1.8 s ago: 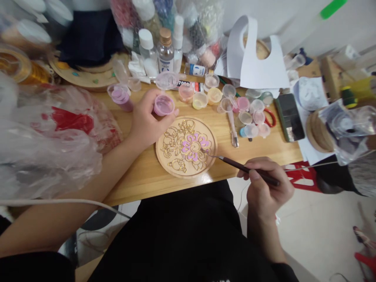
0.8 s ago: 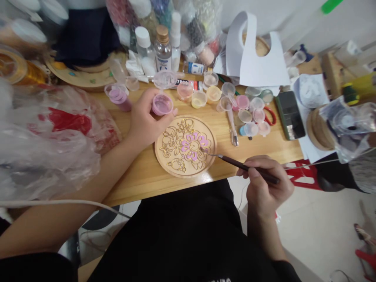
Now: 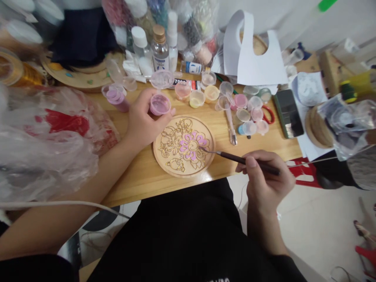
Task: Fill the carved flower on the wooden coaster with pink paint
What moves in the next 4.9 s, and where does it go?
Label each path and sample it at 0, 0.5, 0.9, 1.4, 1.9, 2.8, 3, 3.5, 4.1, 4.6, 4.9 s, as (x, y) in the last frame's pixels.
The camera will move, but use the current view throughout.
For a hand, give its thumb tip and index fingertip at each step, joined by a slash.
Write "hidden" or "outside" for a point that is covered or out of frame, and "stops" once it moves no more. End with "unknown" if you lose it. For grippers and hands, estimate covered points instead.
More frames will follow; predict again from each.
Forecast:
palette knife with dark handle: (239, 160) (245, 162) (242, 163) (242, 163) (241, 163) (248, 166) stops
right hand: (242, 155)/(242, 159) (229, 152)/(225, 157) (227, 155)/(224, 157) (227, 155)/(224, 158) (227, 158)/(224, 159) (234, 158)/(229, 161) stops

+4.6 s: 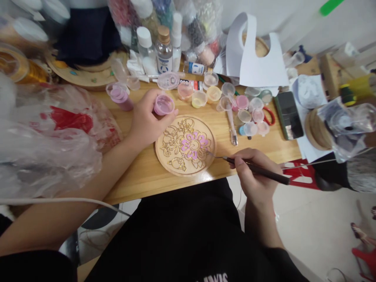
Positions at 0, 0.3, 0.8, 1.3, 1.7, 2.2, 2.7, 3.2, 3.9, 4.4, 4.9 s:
small plastic pot of pink paint with hinged lid: (164, 105) (165, 106) (171, 117) (172, 123) (171, 123) (171, 123) (170, 121) (168, 117) stops
palette knife with dark handle: (247, 166) (248, 165) (262, 149) (217, 136) (210, 129) (206, 123) (212, 125) (241, 155) (241, 158) (244, 160) (246, 161)
left hand: (180, 108)/(168, 103) (178, 109)/(168, 104) (178, 117)/(177, 111) (179, 119)/(175, 119) (175, 117)/(174, 121) (174, 117)/(173, 120) (174, 116)/(173, 118) (179, 113)/(170, 115) (180, 114)/(170, 116) (176, 117)/(171, 116) (176, 118)/(171, 116)
right hand: (235, 157)/(230, 164) (235, 156)/(231, 163) (253, 133)/(244, 145) (198, 132)/(198, 129) (195, 120)/(196, 128) (197, 114)/(199, 124) (210, 119)/(209, 127) (240, 151)/(239, 156) (234, 152)/(234, 156) (234, 151)/(235, 158) (236, 151)/(237, 159)

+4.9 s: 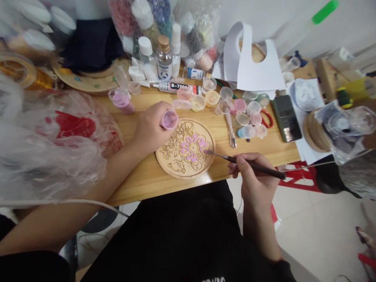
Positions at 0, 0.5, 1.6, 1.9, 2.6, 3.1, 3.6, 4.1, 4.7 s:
right hand: (235, 154)/(236, 161) (230, 153)/(232, 159) (230, 154)/(231, 159) (232, 154)/(233, 159) (227, 155)/(227, 161) (225, 157)/(226, 163) stops

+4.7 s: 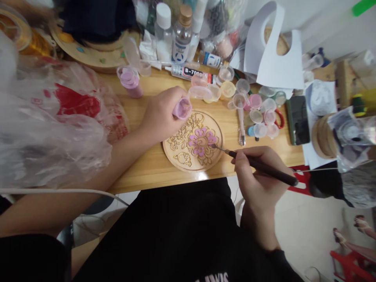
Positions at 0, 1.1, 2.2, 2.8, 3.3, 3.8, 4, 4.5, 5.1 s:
small plastic pot of pink paint with hinged lid: (183, 108) (182, 108) (183, 108) (182, 109) (181, 110) (181, 113) (182, 115) (181, 117) (179, 109)
palette knife with dark handle: (251, 161) (250, 162) (252, 163) (257, 164) (269, 160) (230, 131) (225, 129) (221, 121) (255, 147)
right hand: (234, 154)/(235, 160) (233, 153)/(233, 160) (234, 154)/(235, 159) (241, 155)/(241, 160) (257, 148)/(258, 155) (211, 126)/(215, 126) (207, 121)/(209, 124) (217, 113)/(217, 124) (251, 141)/(250, 147)

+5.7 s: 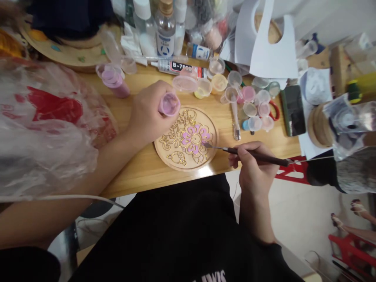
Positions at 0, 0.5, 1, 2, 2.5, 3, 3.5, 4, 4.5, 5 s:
small plastic pot of pink paint with hinged lid: (169, 104) (170, 104) (171, 104) (170, 107) (167, 106) (169, 107) (171, 112) (172, 115) (173, 113) (168, 108)
palette knife with dark handle: (246, 154) (243, 161) (244, 169) (243, 167) (270, 156) (252, 120) (211, 114) (211, 117) (214, 116) (247, 148)
left hand: (176, 105)/(172, 105) (175, 106)/(172, 104) (177, 108)/(172, 105) (174, 108)/(173, 105) (174, 108)/(169, 105) (173, 108)/(172, 107) (169, 109)/(173, 108) (172, 108)/(173, 112) (176, 113)/(171, 111) (195, 109)/(170, 107)
right hand: (235, 146)/(237, 152) (229, 155)/(232, 156) (229, 163)/(227, 165) (228, 162)/(226, 164) (259, 149)/(259, 154) (248, 106)/(243, 117) (191, 108)/(194, 113) (201, 101)/(205, 117) (218, 106)/(215, 116) (244, 138)/(242, 146)

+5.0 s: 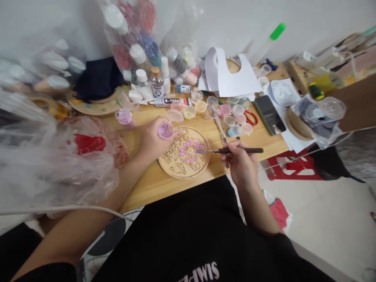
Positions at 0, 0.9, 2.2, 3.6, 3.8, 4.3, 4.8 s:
small plastic pot of pink paint with hinged lid: (166, 131) (166, 130) (167, 130) (173, 137) (173, 138) (171, 137) (170, 135)
palette knife with dark handle: (230, 150) (227, 167) (226, 166) (203, 147) (201, 146) (199, 137) (201, 137)
left hand: (185, 128)/(167, 129) (187, 128)/(167, 129) (186, 129)/(169, 128) (176, 131)/(174, 131) (176, 131)/(174, 133) (174, 130)/(172, 134) (174, 129)/(169, 133)
right hand: (225, 143)/(227, 150) (215, 160)/(215, 166) (216, 161)/(215, 168) (191, 143)/(190, 146) (188, 141)/(189, 147) (191, 130)/(194, 140) (201, 128)/(202, 141)

